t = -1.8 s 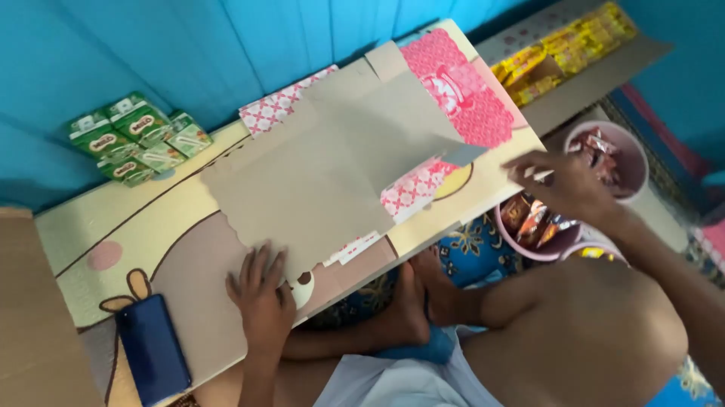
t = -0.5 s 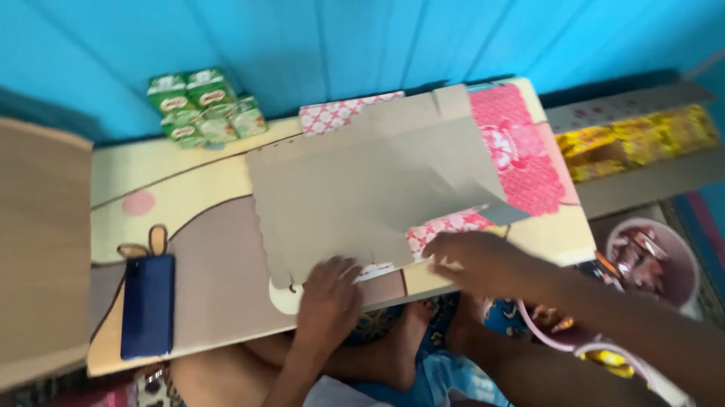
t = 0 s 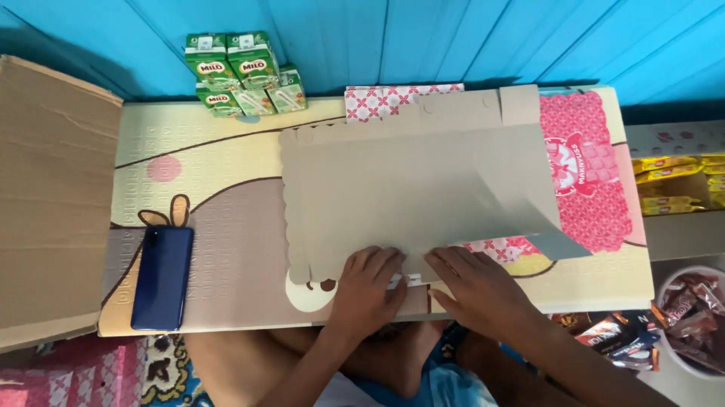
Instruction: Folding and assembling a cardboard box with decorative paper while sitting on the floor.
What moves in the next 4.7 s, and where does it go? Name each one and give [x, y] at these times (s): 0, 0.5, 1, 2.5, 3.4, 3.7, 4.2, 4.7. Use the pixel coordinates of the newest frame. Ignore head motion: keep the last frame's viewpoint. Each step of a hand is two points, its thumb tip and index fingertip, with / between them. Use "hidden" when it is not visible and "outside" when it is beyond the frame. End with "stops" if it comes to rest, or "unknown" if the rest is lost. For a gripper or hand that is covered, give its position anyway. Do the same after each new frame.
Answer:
left hand: [404, 281]/[404, 254] [403, 280]/[402, 251] [405, 282]/[405, 260] [354, 269]/[334, 224] [354, 269]/[335, 224] [352, 271]/[330, 222] stops
right hand: [439, 293]/[429, 255] [438, 282]/[427, 260] [446, 280]/[428, 267] [420, 269]/[414, 260] [421, 271]/[414, 262] [431, 280]/[418, 259] [437, 281]/[422, 257] [437, 281]/[424, 255]

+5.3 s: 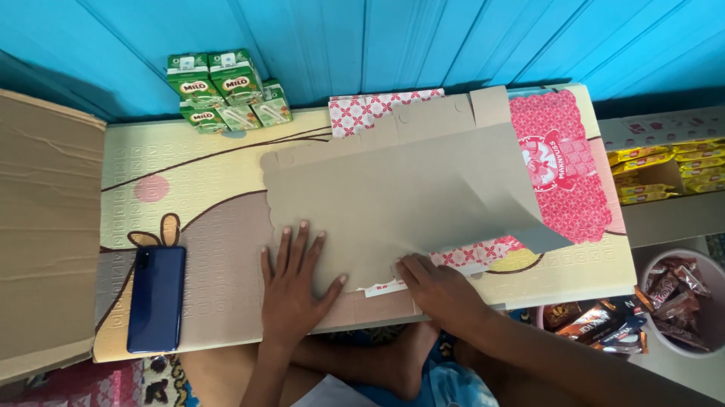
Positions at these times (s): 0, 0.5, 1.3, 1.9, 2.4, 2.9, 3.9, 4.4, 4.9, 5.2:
left hand: [344, 279]/[320, 233] [344, 279]/[319, 233] [343, 279]/[318, 233] [344, 278]/[319, 232] [343, 280]/[318, 233] [387, 304]/[373, 263] [407, 287]/[396, 252] [401, 284]/[382, 237] stops
right hand: [419, 287]/[401, 262] [416, 288]/[396, 262] [429, 285]/[413, 260] [430, 289]/[411, 262] [415, 287]/[397, 264] [428, 292]/[413, 253] [434, 278]/[432, 271] [426, 267]/[425, 259] stops

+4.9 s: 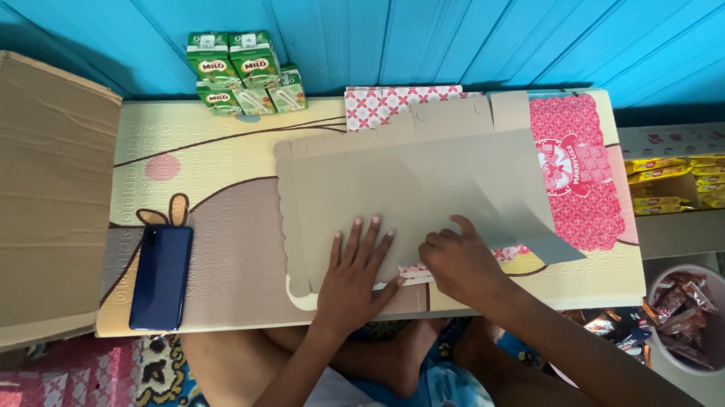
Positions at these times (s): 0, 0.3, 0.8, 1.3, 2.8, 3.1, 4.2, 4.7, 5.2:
left hand: [405, 279]/[392, 232] [405, 278]/[392, 233] [418, 279]/[406, 236] [422, 259]/[420, 251] [428, 262]/[420, 261] [427, 248]/[420, 244] [415, 249]/[400, 248] stops
right hand: [433, 261]/[430, 256] [430, 262]/[428, 255] [449, 260]/[442, 244] [461, 261]/[456, 248] [462, 260]/[457, 248] [462, 260]/[458, 248] [421, 298]/[413, 269] [395, 296]/[398, 255] [403, 296]/[407, 256]

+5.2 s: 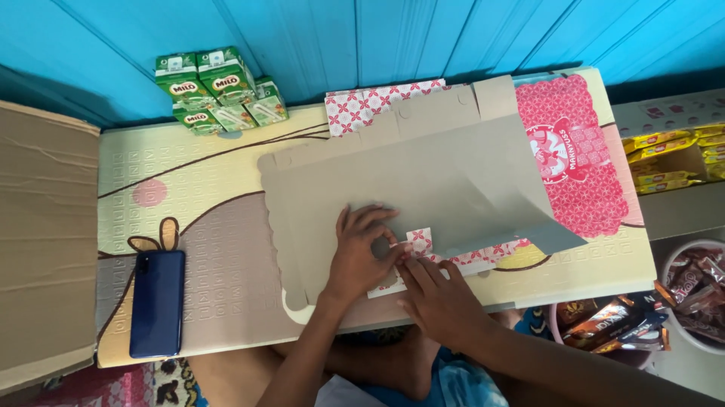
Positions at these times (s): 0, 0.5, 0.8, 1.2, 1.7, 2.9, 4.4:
right hand: [402, 302]/[402, 262] [404, 296]/[407, 262] [404, 297]/[408, 262] [411, 291]/[414, 259] [418, 290]/[421, 256] [433, 284]/[435, 253] [418, 287]/[421, 258]

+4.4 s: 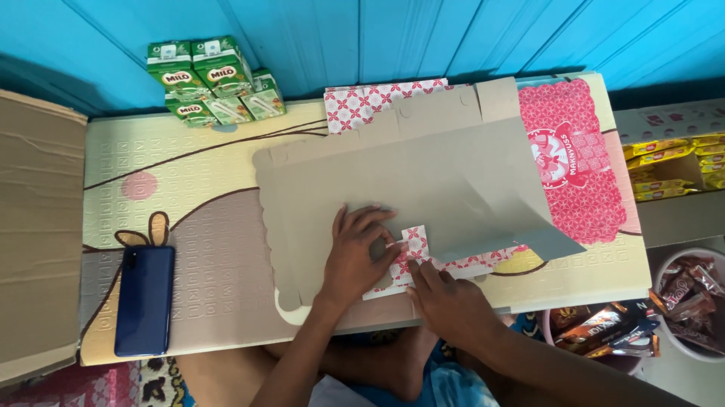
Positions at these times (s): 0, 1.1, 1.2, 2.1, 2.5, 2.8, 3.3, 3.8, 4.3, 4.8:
flat cardboard box blank with pink patterned side: [398, 185] [398, 187] [397, 189] [399, 201] stops
left hand: [403, 249]/[388, 252] [381, 233]/[387, 211] [383, 231]/[388, 213] [389, 245]/[393, 226] [428, 307]/[432, 291] [409, 262]/[414, 246] [414, 287]/[418, 274] [422, 298]/[423, 282] [423, 293]/[415, 274] [428, 266]/[416, 229]
right hand: [415, 290]/[418, 261] [426, 278]/[422, 270] [426, 278]/[424, 272] [473, 254]/[478, 242] [495, 274]/[487, 260] [494, 269]/[487, 261] [496, 267]/[488, 258] [494, 269]/[488, 261] [494, 266]/[489, 244] [440, 262]/[443, 221]

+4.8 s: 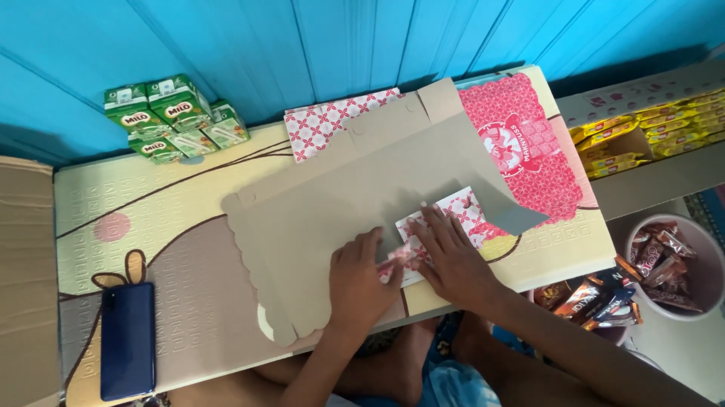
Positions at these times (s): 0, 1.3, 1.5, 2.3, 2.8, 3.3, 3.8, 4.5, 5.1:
flat cardboard box blank with pink patterned side: [368, 211] [381, 188] [383, 184] [378, 188] [378, 188] [382, 185] stops
left hand: [400, 266]/[382, 231] [430, 221]/[418, 217] [432, 222]/[417, 218] [429, 226]/[417, 221] [430, 226]/[414, 224] [431, 228]/[415, 225] [427, 230]/[412, 227] [427, 228]/[413, 225] [431, 225]/[414, 227]
right hand: [411, 260]/[408, 222] [441, 282]/[440, 247] [447, 279]/[443, 247] [454, 269]/[455, 237] [461, 263]/[463, 231] [469, 255]/[472, 224] [532, 224]/[541, 207] [524, 195]/[522, 180] [510, 191]/[500, 169]

